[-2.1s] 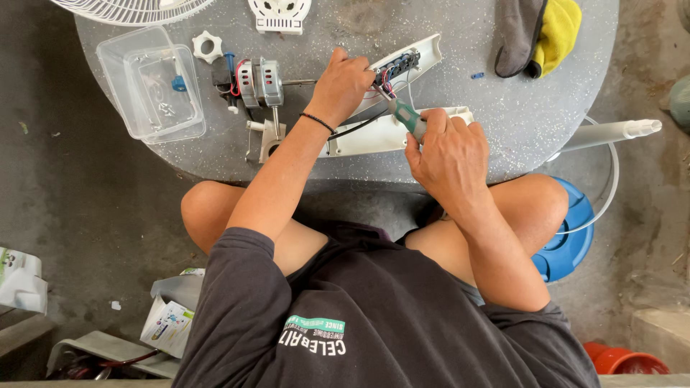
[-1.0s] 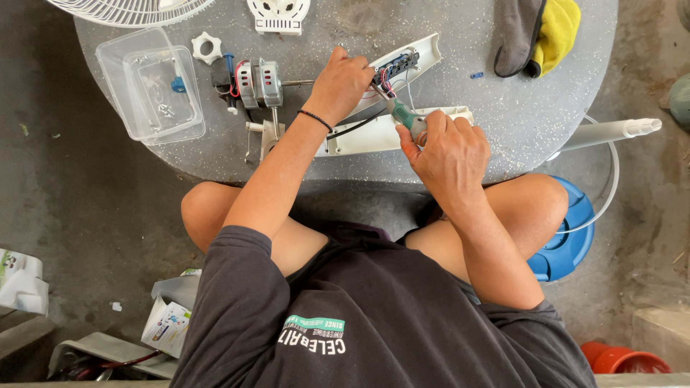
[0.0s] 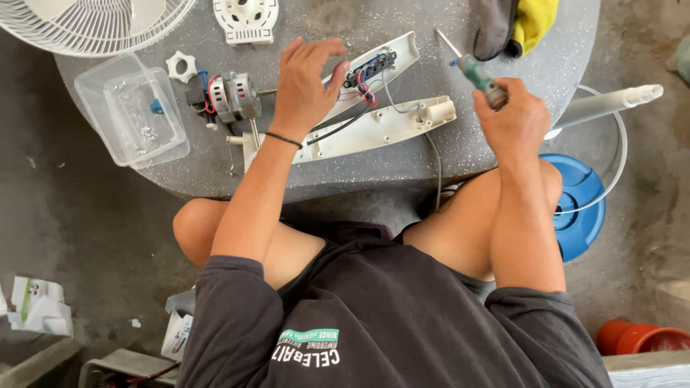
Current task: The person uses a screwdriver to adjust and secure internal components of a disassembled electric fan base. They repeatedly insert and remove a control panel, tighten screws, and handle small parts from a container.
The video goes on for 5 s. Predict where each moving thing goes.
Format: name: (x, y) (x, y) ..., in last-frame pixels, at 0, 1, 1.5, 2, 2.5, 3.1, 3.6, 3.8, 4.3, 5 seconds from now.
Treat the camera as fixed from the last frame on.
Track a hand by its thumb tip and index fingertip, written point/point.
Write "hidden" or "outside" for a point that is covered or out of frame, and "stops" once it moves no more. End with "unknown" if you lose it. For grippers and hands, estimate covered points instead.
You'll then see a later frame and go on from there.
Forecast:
green-handled screwdriver: (472, 71) hidden hidden hidden (449, 72) (470, 41) (494, 4) (489, 12) (461, 30) (457, 31)
left hand: (343, 66)/(339, 54) (345, 84)/(343, 65) (349, 86)/(347, 63) (347, 84)/(344, 57) (93, 90)/(75, 69) (220, 76)/(216, 60) (336, 22)/(337, 31) (334, 26)/(338, 33) (337, 38)/(344, 44) (347, 45)/(345, 46)
right hand: (479, 94)/(498, 87) (400, 57)/(403, 20) (399, 57)/(403, 36) (400, 54)/(404, 39) (464, 88)/(477, 69) (483, 60)/(491, 51) (509, 31)/(517, 23) (502, 34)/(512, 28) (474, 46)/(484, 33) (470, 48)/(479, 33)

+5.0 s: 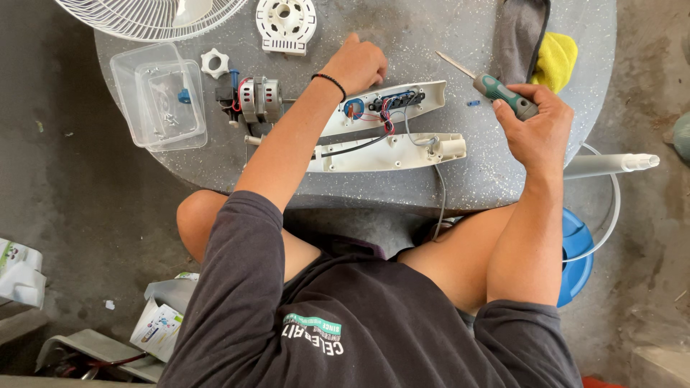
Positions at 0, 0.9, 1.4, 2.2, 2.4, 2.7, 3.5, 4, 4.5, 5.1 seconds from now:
green-handled screwdriver: (488, 86) (475, 90) (477, 87) (503, 131) (482, 130) (472, 132) (463, 135) (458, 137) stops
white fan control panel with buttons: (383, 106) (383, 106) (383, 106) (377, 113) (373, 115) (372, 119) stops
small metal screw: hidden (414, 42) (415, 52) (451, 96) (440, 102) (432, 103) hidden hidden hidden hidden
left hand: (382, 79)/(380, 80) (403, 36)/(412, 36) (408, 49)/(412, 42) (410, 110)/(404, 75) (416, 112)/(408, 87) (415, 114)/(408, 102) stops
right hand: (499, 103)/(509, 92) (484, 111)/(500, 97) (488, 105)/(503, 98) (514, 149)/(530, 142) (491, 146)/(505, 138) (480, 150)/(491, 139) (468, 154)/(474, 142) (461, 152)/(479, 142) (452, 151)/(469, 143) (452, 147)/(470, 139)

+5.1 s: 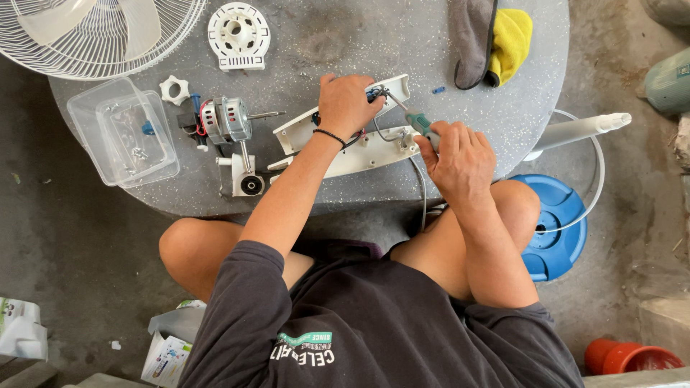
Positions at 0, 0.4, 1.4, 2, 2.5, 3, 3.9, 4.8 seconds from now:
right hand: (418, 136)/(435, 126) (421, 139)/(421, 129) (424, 143)/(430, 127) (422, 131)/(438, 122) (420, 135)/(447, 132) (410, 138)/(431, 131) (429, 141)/(421, 119) (412, 138)/(420, 121)

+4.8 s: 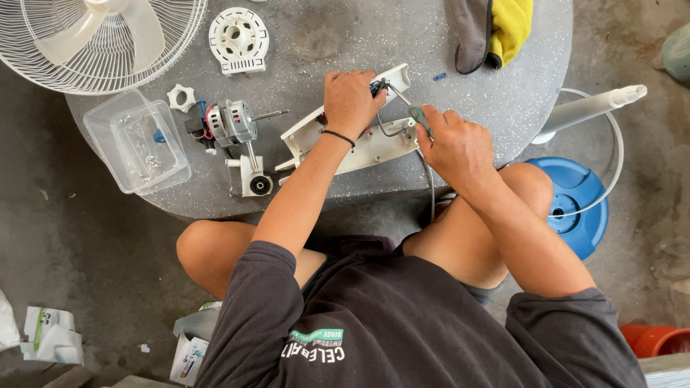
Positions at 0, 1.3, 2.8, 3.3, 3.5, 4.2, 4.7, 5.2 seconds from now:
green-handled screwdriver: (416, 113) (414, 111) (464, 123) (446, 114) (439, 128) stops
white fan control panel with buttons: (346, 109) (348, 111) (345, 113) (346, 111) (343, 99) (337, 93) (333, 107) (335, 101)
left hand: (384, 91)/(374, 86) (386, 94)/(374, 90) (326, 94)/(313, 63) (318, 129)/(305, 105) (320, 119)/(312, 106) (314, 104)/(312, 97) (301, 104)/(302, 84) (302, 112)/(297, 93)
right hand: (418, 126)/(425, 108) (427, 134)/(415, 121) (474, 136)/(465, 130) (458, 117)/(453, 99) (420, 80)/(418, 51) (382, 104)/(369, 64) (374, 122)/(361, 89) (382, 111)/(388, 64)

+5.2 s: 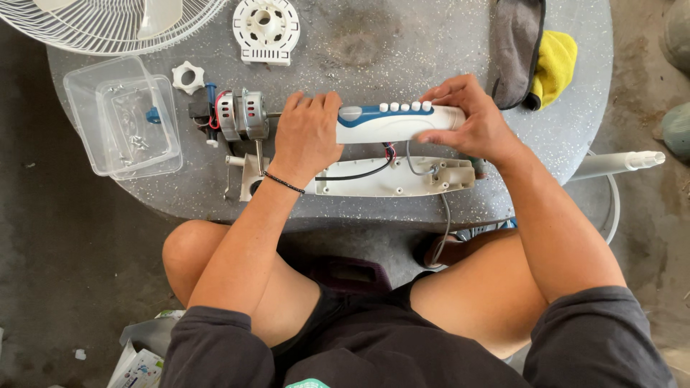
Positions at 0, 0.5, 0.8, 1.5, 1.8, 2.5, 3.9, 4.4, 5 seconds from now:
white fan control panel with buttons: (374, 123) (371, 124) (370, 125) (372, 126) (371, 125) (371, 126) (372, 127) (372, 128) (361, 132)
left hand: (334, 128)/(335, 108) (332, 132)/(334, 110) (328, 127)/(333, 112) (327, 129)/(334, 111) (328, 126)/(335, 109) (329, 130)/(333, 112) (334, 134)/(337, 115) (337, 137)/(338, 115) (345, 131)/(321, 137)
right hand: (423, 141)/(435, 97) (416, 145)/(412, 100) (412, 151)/(393, 111) (425, 146)/(426, 107) (424, 144)/(422, 109) (425, 151)/(416, 113) (411, 150)/(402, 112) (427, 145)/(429, 111) (467, 132)/(491, 126)

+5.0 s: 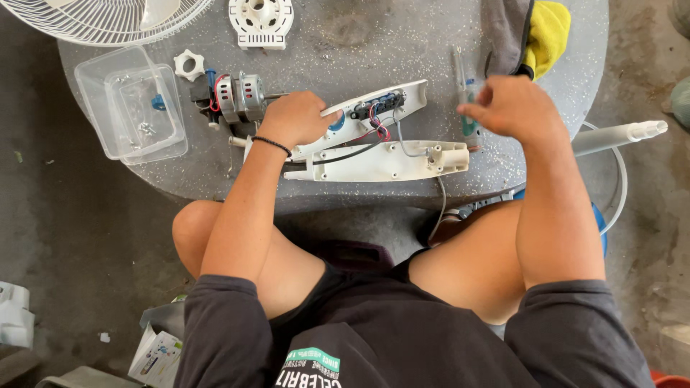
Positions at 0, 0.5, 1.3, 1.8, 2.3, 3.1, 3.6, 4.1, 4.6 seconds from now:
green-handled screwdriver: (466, 103) (506, 105) (364, 211) (355, 212) (356, 207) (355, 207) (355, 202) (358, 198) (359, 196)
white fan control panel with buttons: (356, 116) (365, 113) (367, 108) stops
left hand: (340, 116)/(317, 124) (344, 122)/(335, 106) (345, 119)/(334, 114) (345, 121)/(331, 118) stops
right hand: (461, 113)/(486, 106) (522, 117)/(531, 109) (391, 185)/(393, 163) (389, 183)/(391, 161) (394, 187)/(384, 161) (390, 185)/(378, 161) (382, 180)/(388, 157) (393, 177)/(379, 154) (381, 175)/(382, 153)

